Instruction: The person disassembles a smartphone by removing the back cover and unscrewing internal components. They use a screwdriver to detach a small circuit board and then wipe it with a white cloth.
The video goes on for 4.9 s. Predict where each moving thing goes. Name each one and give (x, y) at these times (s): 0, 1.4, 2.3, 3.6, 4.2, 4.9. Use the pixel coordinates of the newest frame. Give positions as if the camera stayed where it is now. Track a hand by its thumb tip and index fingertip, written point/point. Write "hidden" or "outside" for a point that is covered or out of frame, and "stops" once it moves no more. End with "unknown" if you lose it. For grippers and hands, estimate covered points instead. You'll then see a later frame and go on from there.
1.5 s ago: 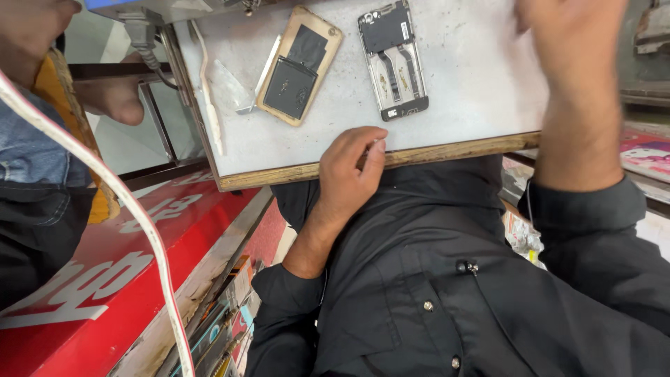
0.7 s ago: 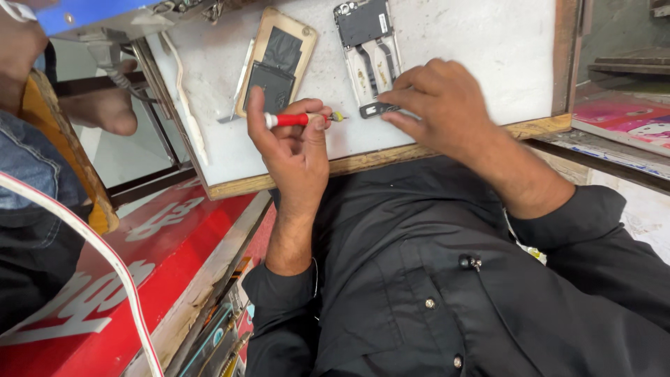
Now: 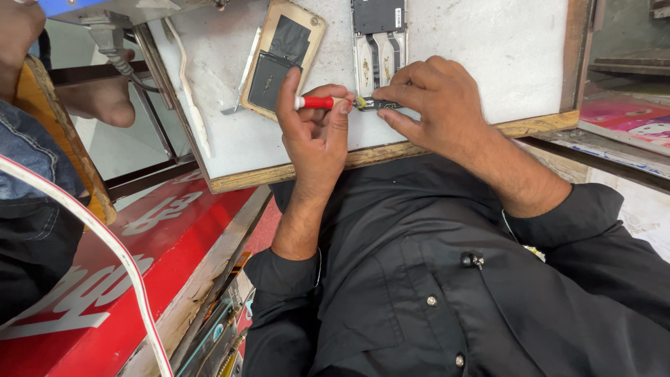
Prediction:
red precision screwdriver: (327, 103) (281, 110) (298, 120) (319, 101) (295, 109) (329, 104)
left hand: (343, 105)/(297, 72) (291, 108)/(232, 85) (313, 117)/(259, 94) (335, 96)/(297, 78) (309, 101)/(267, 85) (348, 98)/(313, 92)
right hand: (382, 117)/(379, 97) (382, 100)/(376, 89) (377, 99)/(379, 92) (381, 108)/(378, 95) (380, 95)/(377, 86) (384, 104)/(379, 94)

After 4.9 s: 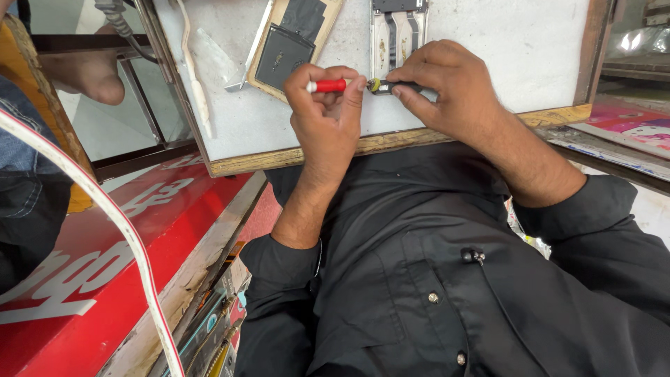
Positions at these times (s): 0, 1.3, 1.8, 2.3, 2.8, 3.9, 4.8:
red precision screwdriver: (341, 85) (295, 94) (294, 93) (295, 93) (285, 93) (349, 103) hidden
opened smartphone with exposed internals: (399, 34) (399, 36) (400, 34) (399, 35) (400, 16) (396, 39) (397, 36)
left hand: (361, 80)/(325, 70) (302, 84)/(262, 73) (304, 86)/(265, 73) (306, 87)/(265, 72) (293, 85)/(241, 65) (362, 96)/(339, 85) (378, 116)/(385, 109)
right hand: (396, 90)/(392, 78) (393, 98)/(390, 85) (397, 98)/(394, 84) (393, 97)/(395, 88) (348, 68)/(352, 66) (408, 93)/(410, 76) (412, 87)/(412, 75)

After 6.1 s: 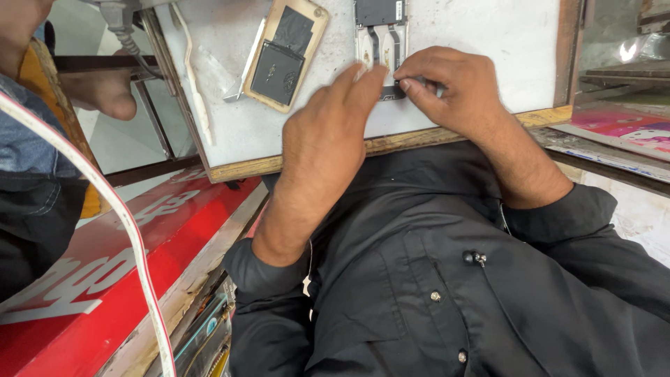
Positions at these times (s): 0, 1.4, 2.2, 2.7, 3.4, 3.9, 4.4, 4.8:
red precision screwdriver: hidden hidden (329, 108) (309, 117) (307, 117) (331, 110) (336, 113) (342, 108)
left hand: (359, 108)/(378, 72) (370, 100)/(372, 74) (347, 102)/(320, 82) (321, 110)/(290, 98) (320, 115)/(279, 100) (347, 107)/(318, 94) (349, 105)/(330, 92) (360, 104)/(359, 79)
right hand: (402, 82)/(399, 73) (391, 96)/(385, 84) (375, 106)/(372, 92) (377, 108)/(365, 99) (376, 104)/(373, 89) (412, 70)/(403, 66) (407, 72)/(398, 67) (405, 73)/(396, 68)

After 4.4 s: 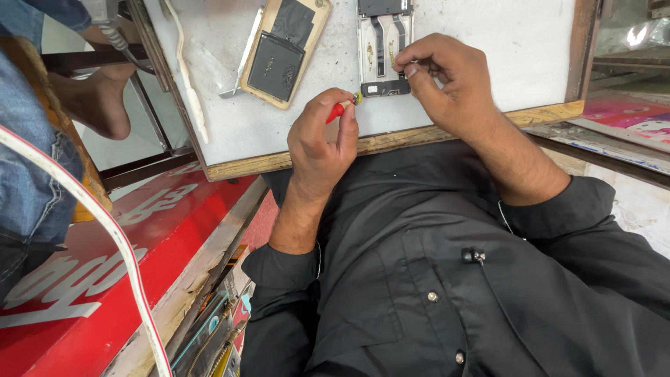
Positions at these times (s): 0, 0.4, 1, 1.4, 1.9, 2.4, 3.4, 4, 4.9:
red precision screwdriver: (337, 110) (344, 106) (355, 99) (334, 101) (342, 105) hidden hidden hidden (340, 110)
left hand: (351, 102)/(332, 89) (362, 101)/(362, 76) (372, 96)/(351, 87) (357, 98)/(324, 76) (363, 100)/(325, 82) (381, 101)/(397, 88) (363, 115)/(372, 94) (355, 107)/(370, 86) (357, 106)/(323, 85)
right hand: (411, 66)/(402, 60) (409, 67)/(400, 61) (406, 72)/(397, 68) (394, 84)/(387, 75) (409, 67)/(394, 63) (411, 66)/(392, 62) (405, 71)/(392, 67) (391, 80)/(382, 71) (417, 69)/(409, 63)

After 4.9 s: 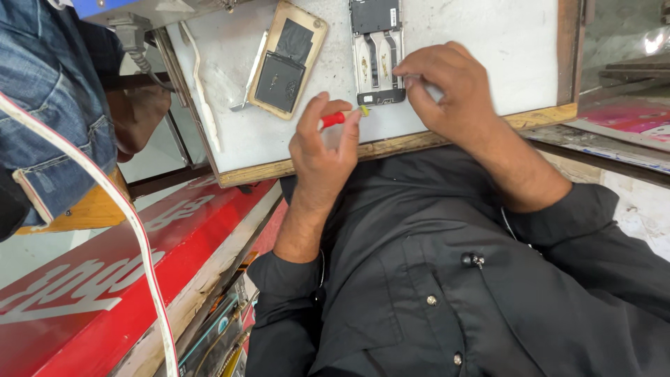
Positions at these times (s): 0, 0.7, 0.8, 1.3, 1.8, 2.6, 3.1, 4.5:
red precision screwdriver: (338, 118) (374, 107) hidden hidden hidden hidden hidden (351, 109)
left hand: (355, 115)/(321, 96) (385, 105)/(373, 79) (379, 122)/(395, 96) (372, 115)/(378, 85) (379, 116)/(380, 109) (373, 121)/(394, 91) (370, 112)/(384, 79) (370, 103)/(347, 78)
right hand: (411, 79)/(403, 74) (400, 113)/(396, 92) (401, 112)/(398, 91) (399, 111)/(395, 92) (400, 111)/(398, 92) (420, 94)/(399, 72) (419, 90)/(404, 66) (389, 117)/(381, 97)

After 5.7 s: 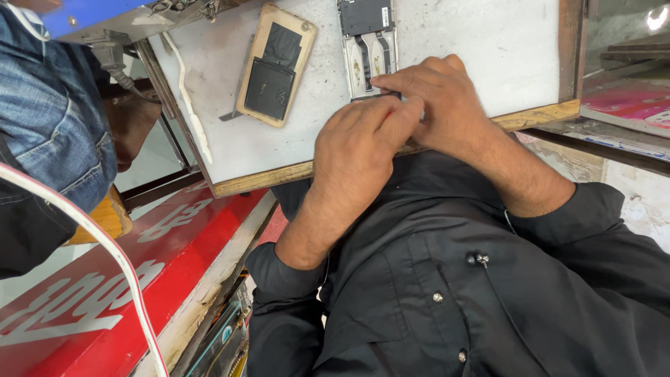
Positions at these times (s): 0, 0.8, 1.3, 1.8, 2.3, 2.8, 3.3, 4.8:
black smartphone with lit screen: hidden (272, 130) (272, 130) (272, 130) (272, 130) (272, 130) (272, 130) (292, 108)
left hand: (400, 122)/(415, 98) (379, 108)/(385, 76) (386, 108)/(392, 92) (388, 122)/(403, 89) (398, 105)/(389, 77) (394, 124)/(415, 90) (388, 100)/(360, 71) (306, 146)/(278, 115)
right hand: (390, 111)/(378, 87) (389, 105)/(387, 82) (394, 108)/(382, 81) (399, 104)/(382, 75) (416, 87)/(396, 65) (416, 88)/(397, 60) (410, 89)/(393, 77) (419, 82)/(401, 73)

